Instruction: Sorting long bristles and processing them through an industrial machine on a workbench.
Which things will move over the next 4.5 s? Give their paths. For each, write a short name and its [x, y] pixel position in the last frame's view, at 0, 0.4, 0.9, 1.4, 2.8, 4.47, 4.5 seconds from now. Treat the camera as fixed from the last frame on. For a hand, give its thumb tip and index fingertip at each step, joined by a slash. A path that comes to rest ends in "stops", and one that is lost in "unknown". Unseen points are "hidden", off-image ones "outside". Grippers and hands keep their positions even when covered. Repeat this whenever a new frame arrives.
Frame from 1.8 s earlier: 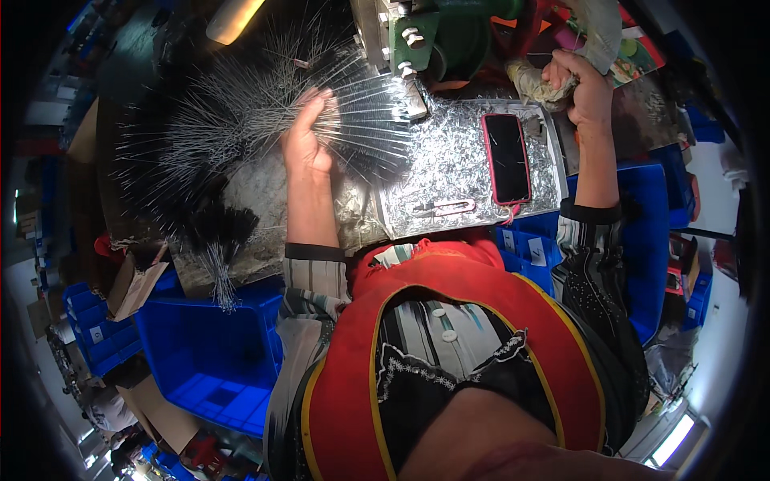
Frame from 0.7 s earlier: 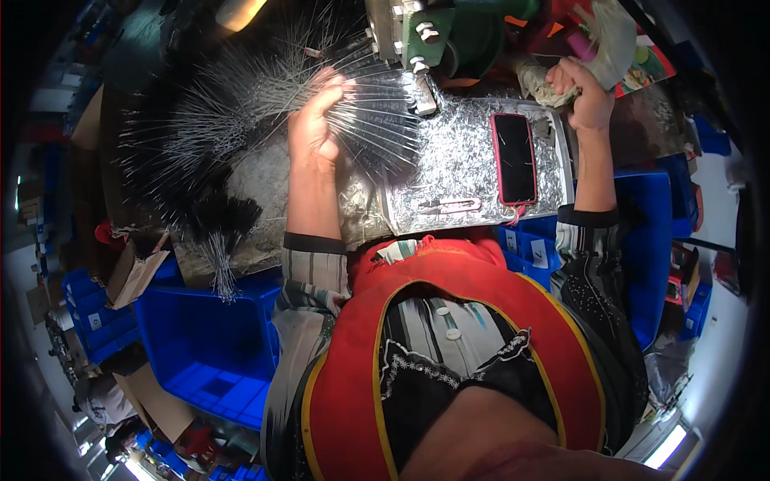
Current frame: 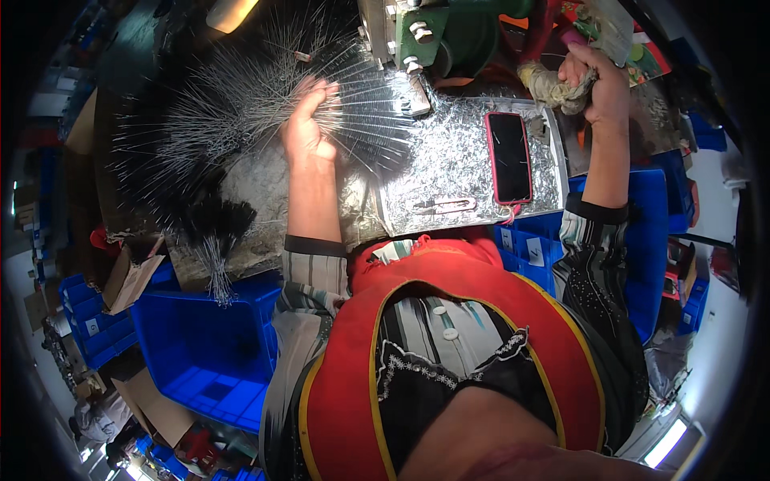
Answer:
right hand: [574, 49]/[577, 67] [559, 54]/[560, 70] [570, 42]/[576, 63] [553, 57]/[553, 75] [551, 59]/[554, 76] [555, 57]/[556, 68] [553, 59]/[552, 67]

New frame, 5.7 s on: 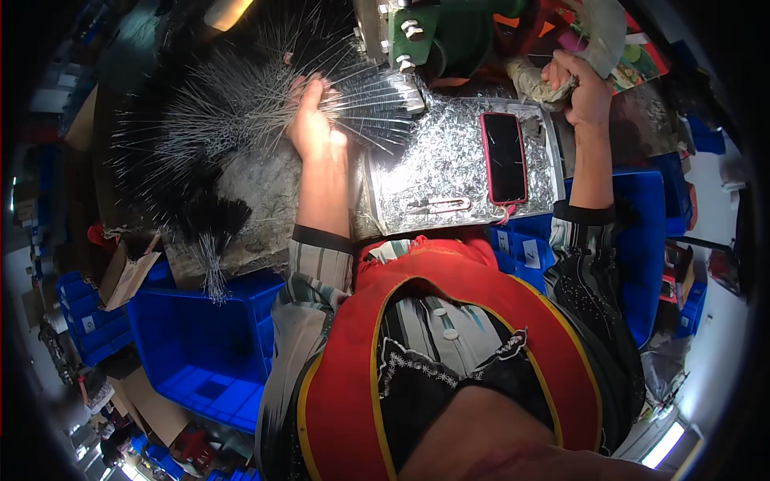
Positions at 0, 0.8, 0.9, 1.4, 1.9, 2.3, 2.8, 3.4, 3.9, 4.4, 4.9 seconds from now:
left hand: [316, 81]/[305, 76] [331, 78]/[323, 74] [333, 83]/[324, 76] [315, 83]/[307, 79] [317, 81]/[309, 75] [311, 85]/[307, 79] [312, 83]/[312, 81] [338, 83]/[336, 78] [327, 91]/[322, 85] [326, 87]/[320, 82] [321, 86]/[316, 80]
right hand: [562, 54]/[563, 72] [551, 64]/[550, 75] [557, 61]/[557, 74] [562, 50]/[570, 74] [551, 63]/[550, 77] [572, 47]/[576, 69] [548, 63]/[547, 70] [544, 64]/[543, 79] [567, 50]/[571, 69] [574, 47]/[577, 66] [562, 53]/[568, 79]

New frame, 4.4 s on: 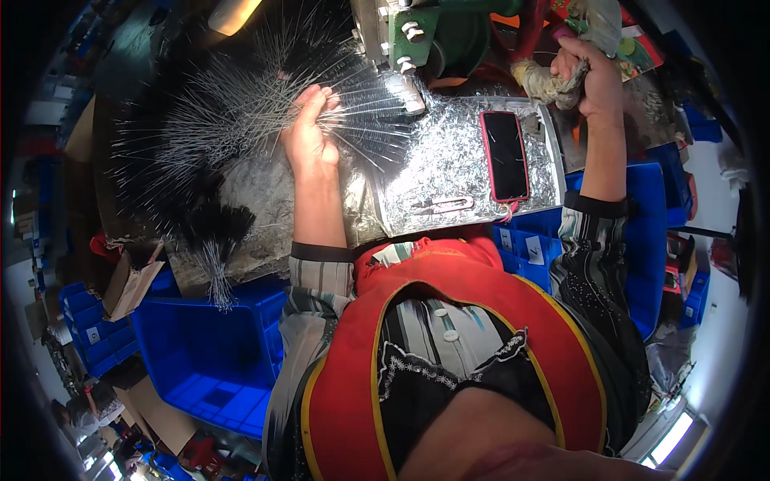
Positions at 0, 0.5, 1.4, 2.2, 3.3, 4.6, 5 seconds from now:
left hand: [322, 95]/[316, 89] [317, 93]/[312, 88] [312, 88]/[307, 84] [344, 96]/[336, 84] [327, 95]/[322, 90] [323, 86]/[320, 87] [322, 87]/[317, 87]
right hand: [566, 42]/[570, 60] [554, 48]/[562, 73] [562, 40]/[571, 64] [536, 61]/[534, 71] [545, 57]/[543, 69] [566, 38]/[578, 65] [541, 59]/[541, 73]

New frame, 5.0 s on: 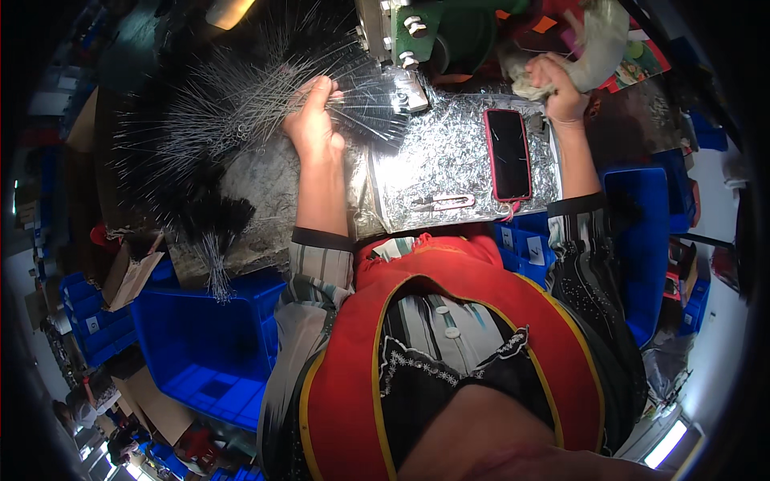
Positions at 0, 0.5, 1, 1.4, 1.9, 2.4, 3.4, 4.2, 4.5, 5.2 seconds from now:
left hand: [326, 79]/[321, 79] [324, 89]/[320, 86] [328, 87]/[324, 83] [326, 84]/[320, 83] [326, 80]/[320, 79] [326, 76]/[322, 74] [307, 75]/[305, 76] [306, 72]/[302, 73] [336, 80]/[326, 77] [337, 79]/[324, 76]
right hand: [550, 59]/[549, 74] [567, 46]/[571, 67] [568, 49]/[569, 66] [565, 47]/[572, 73] [576, 35]/[593, 67] [555, 61]/[551, 74] [566, 48]/[571, 72] [562, 53]/[561, 66] [550, 59]/[549, 71] [569, 42]/[580, 71]

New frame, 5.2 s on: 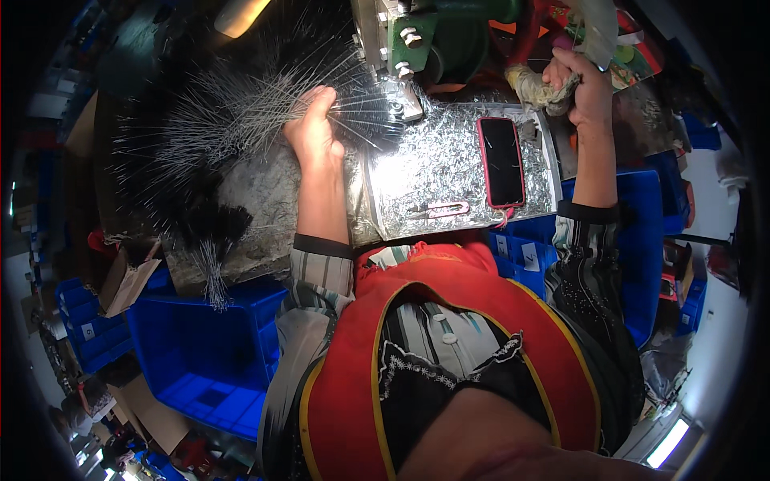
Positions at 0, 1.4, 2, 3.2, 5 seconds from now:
right hand: [558, 49]/[570, 77] [555, 56]/[558, 76] [548, 58]/[551, 75] [551, 60]/[551, 74] [548, 69]/[541, 73]

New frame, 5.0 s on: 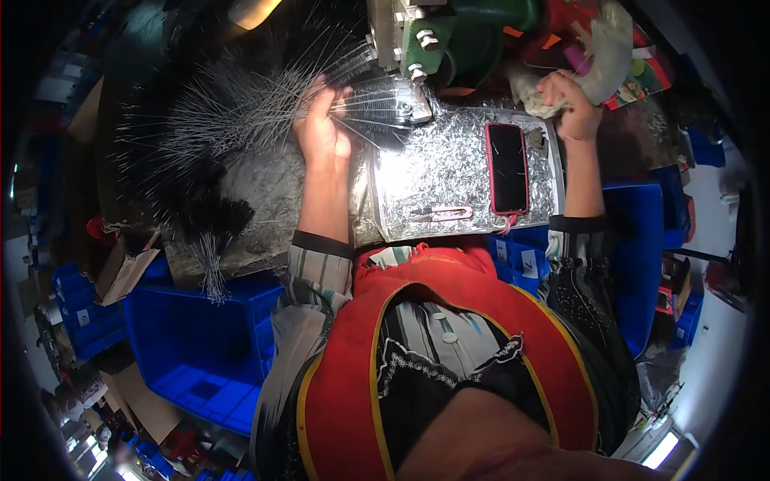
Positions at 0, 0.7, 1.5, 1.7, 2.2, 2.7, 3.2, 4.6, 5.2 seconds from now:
right hand: [558, 78]/[551, 81] [570, 64]/[573, 83] [565, 65]/[571, 92] [567, 65]/[573, 91] [570, 60]/[576, 82] [556, 72]/[559, 93] [565, 66]/[571, 91] [569, 60]/[574, 80] [564, 63]/[569, 86]

